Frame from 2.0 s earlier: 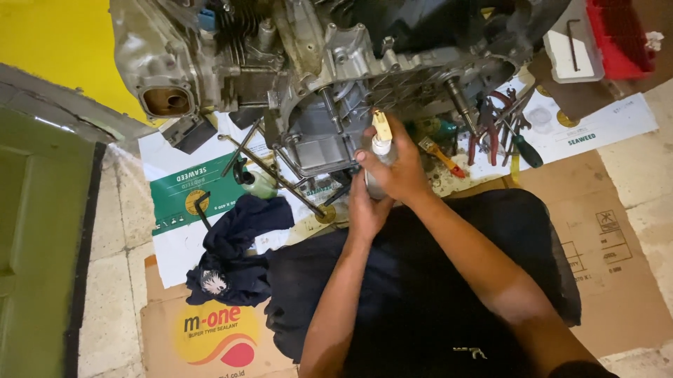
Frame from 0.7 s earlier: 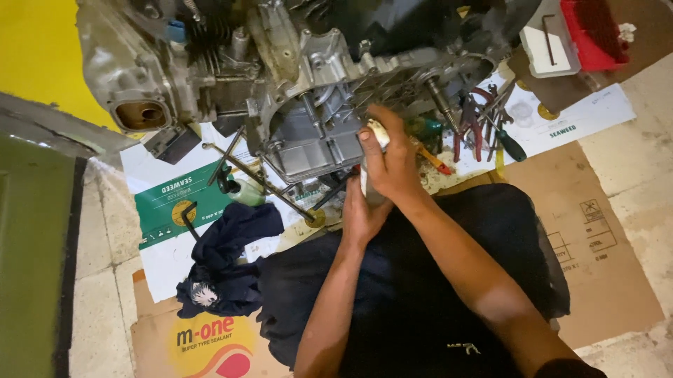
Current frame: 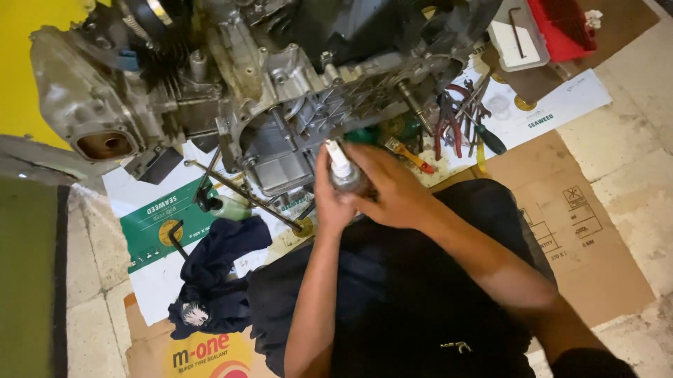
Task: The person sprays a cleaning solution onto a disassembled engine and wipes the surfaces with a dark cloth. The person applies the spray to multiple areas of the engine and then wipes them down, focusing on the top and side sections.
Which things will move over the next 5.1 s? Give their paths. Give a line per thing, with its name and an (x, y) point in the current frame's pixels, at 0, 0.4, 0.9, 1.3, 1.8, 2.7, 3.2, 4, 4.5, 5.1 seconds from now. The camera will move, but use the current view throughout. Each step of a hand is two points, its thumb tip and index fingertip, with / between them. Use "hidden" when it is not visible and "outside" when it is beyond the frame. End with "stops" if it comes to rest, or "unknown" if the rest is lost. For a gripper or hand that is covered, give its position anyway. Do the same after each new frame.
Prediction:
clear spray bottle with white trigger: (347, 175) (348, 182) (340, 198) (350, 207) (346, 214) (350, 214) (351, 211) (347, 212) (354, 214) (353, 217)
red-handled pliers: (447, 121) (447, 121) (459, 119) (435, 156) (398, 204) (401, 200) (398, 195) (393, 195) (398, 194) (388, 196)
left hand: (368, 178)/(327, 142) (374, 179)/(345, 154) (364, 192)/(352, 185) (365, 204)/(361, 197) (369, 217)/(359, 209) (374, 219)/(367, 206) (373, 212)/(362, 210) (369, 209)/(362, 205) (360, 214)/(355, 205) (377, 213)/(372, 208)
right hand: (341, 195)/(346, 150) (449, 139)/(460, 157) (463, 129)/(461, 132) (468, 204)/(427, 167) (453, 238)/(403, 222) (415, 218)/(437, 231) (417, 212)/(429, 225) (414, 214)/(429, 227) (417, 215)/(436, 223) (404, 210)/(436, 217)

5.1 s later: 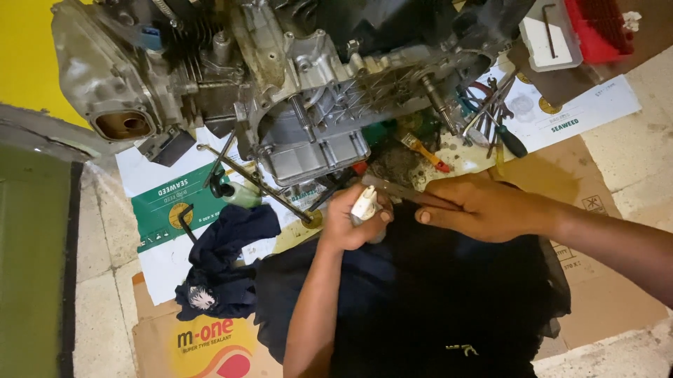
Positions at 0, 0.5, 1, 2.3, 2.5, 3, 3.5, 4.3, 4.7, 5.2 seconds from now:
clear spray bottle with white trigger: (367, 213) (372, 227) (358, 209) (340, 162) (345, 162) (352, 158) (359, 153) (389, 149) (405, 147) (409, 138)
red-handled pliers: (408, 195) (395, 186) (392, 187) (433, 175) (436, 172) (447, 168) (474, 155) (475, 162) stops
left hand: (392, 211)/(387, 205) (383, 227)/(385, 210) (382, 206)/(377, 202) (358, 146)/(347, 134) (367, 149)/(348, 132) (381, 149)/(347, 125) (378, 142)/(363, 130) (395, 157)/(341, 108) (424, 181)/(361, 118) (413, 181)/(382, 150)
right hand: (422, 210)/(454, 219) (405, 206)/(416, 221) (401, 206)/(407, 222) (447, 192)/(436, 186) (450, 190)/(439, 186) (454, 183)/(460, 180) (479, 167)/(481, 164) (389, 161)/(388, 117) (410, 106)/(395, 116) (423, 90)/(438, 56)

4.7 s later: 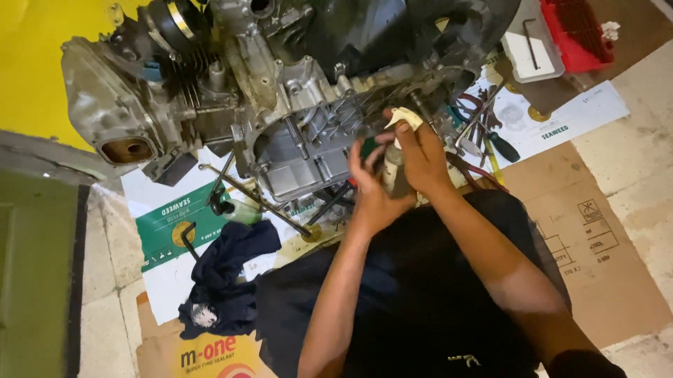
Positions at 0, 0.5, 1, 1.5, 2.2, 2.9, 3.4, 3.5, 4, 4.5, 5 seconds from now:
clear spray bottle with white trigger: (396, 160) (401, 151) (392, 149) (381, 151) (389, 155) (386, 157) (398, 154) (397, 149) (384, 158) (392, 154) (322, 197)
left hand: (417, 191)/(353, 134) (408, 192)/(377, 163) (401, 190)/(371, 163) (391, 191)/(361, 167) (397, 196)/(369, 171) (395, 191)/(368, 168) (409, 204)/(373, 166) (411, 206)/(367, 164) (396, 193)/(374, 168) (402, 191)/(377, 165) (349, 217)/(317, 189)
right hand: (398, 120)/(385, 130) (410, 105)/(423, 73) (397, 104)/(395, 85) (387, 107)/(386, 89) (372, 132)/(380, 124) (368, 121)/(372, 139) (394, 115)/(394, 130) (403, 115)/(403, 135) (369, 120)/(376, 123) (380, 113)/(388, 116) (395, 218)/(382, 166)

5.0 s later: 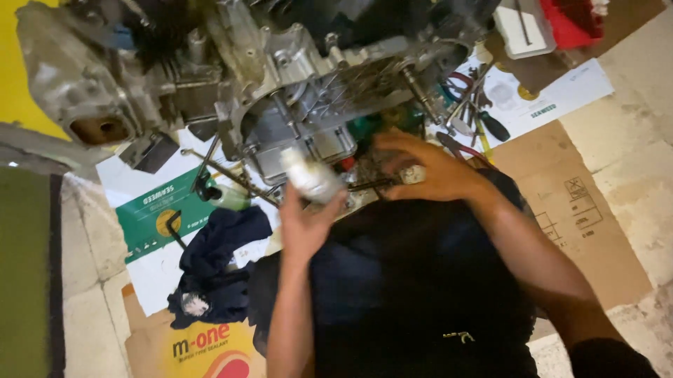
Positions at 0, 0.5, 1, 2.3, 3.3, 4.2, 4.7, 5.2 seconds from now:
clear spray bottle with white trigger: (313, 180) (130, 222) (160, 217) (173, 203) stops
dark navy cloth: (217, 265) (217, 265) (217, 265) (217, 265) (217, 294) (390, 229) (466, 190) (403, 104)
left hand: (342, 199)/(308, 171) (160, 207)/(126, 212) (181, 213)/(157, 215) (197, 199)/(172, 204) (234, 315)/(213, 284) (346, 206)/(343, 205) (443, 246)/(437, 180) (412, 180)/(410, 154)
right hand: (389, 198)/(375, 145) (425, 173)/(423, 161) (439, 160)/(438, 152) (432, 164)/(431, 156) (405, 223)/(389, 196) (491, 178)/(467, 159) (502, 108)/(504, 145) outside

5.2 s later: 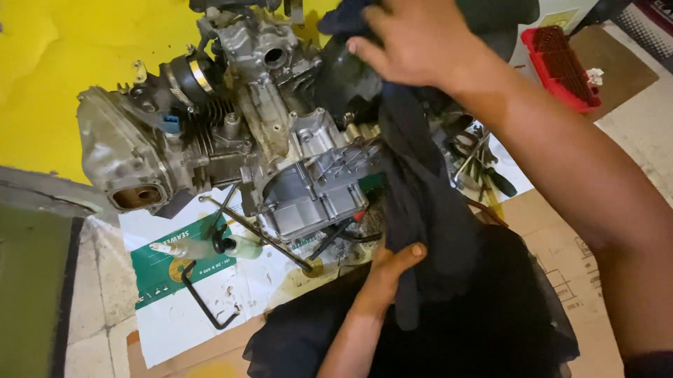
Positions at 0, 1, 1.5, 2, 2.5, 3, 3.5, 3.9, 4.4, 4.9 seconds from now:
dark navy cloth: (412, 173) (404, 177) (396, 180) (396, 177) (377, 185) (379, 203) (380, 197) (382, 199) (367, 195) (369, 192)
left hand: (421, 246)/(420, 217) (409, 256)/(412, 233) (409, 255)/(409, 228) (408, 256)/(410, 236) (400, 271)/(399, 227) (391, 273)/(396, 239) (392, 273)/(400, 242) (392, 269)/(398, 239) (389, 265)/(389, 238) (390, 266)/(391, 232)
right hand: (353, 46)/(376, 21) (357, 80)/(336, 33) (346, 92)/(301, 57) (345, 101)/(323, 109) (268, 82)/(263, 67) (284, 135)/(291, 133) (283, 145)/(280, 148) (290, 105)/(293, 107) (276, 82)/(266, 78) (273, 115)/(263, 102)

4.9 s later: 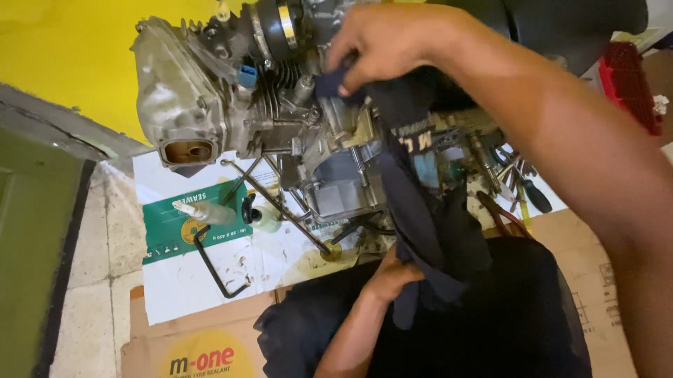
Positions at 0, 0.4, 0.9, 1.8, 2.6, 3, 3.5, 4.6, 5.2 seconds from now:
dark navy cloth: (421, 189) (432, 201) (429, 208) (430, 202) (436, 196) (435, 198) (434, 197) (435, 194) (437, 201)
left hand: (431, 270)/(433, 233) (434, 269)/(438, 235) (434, 272)/(436, 233) (438, 271)/(442, 238) (440, 275)/(443, 229) (440, 276)/(448, 239) (439, 273)/(442, 227) (438, 277)/(442, 228) (442, 281)/(450, 244)
right hand: (343, 89)/(332, 72) (360, 35)/(351, 40) (322, 57)/(342, 68) (311, 61)/(318, 40) (339, 46)/(323, 30) (346, 72)/(332, 57) (356, 55)/(322, 48) (361, 62)/(351, 36) (367, 78)/(363, 83)

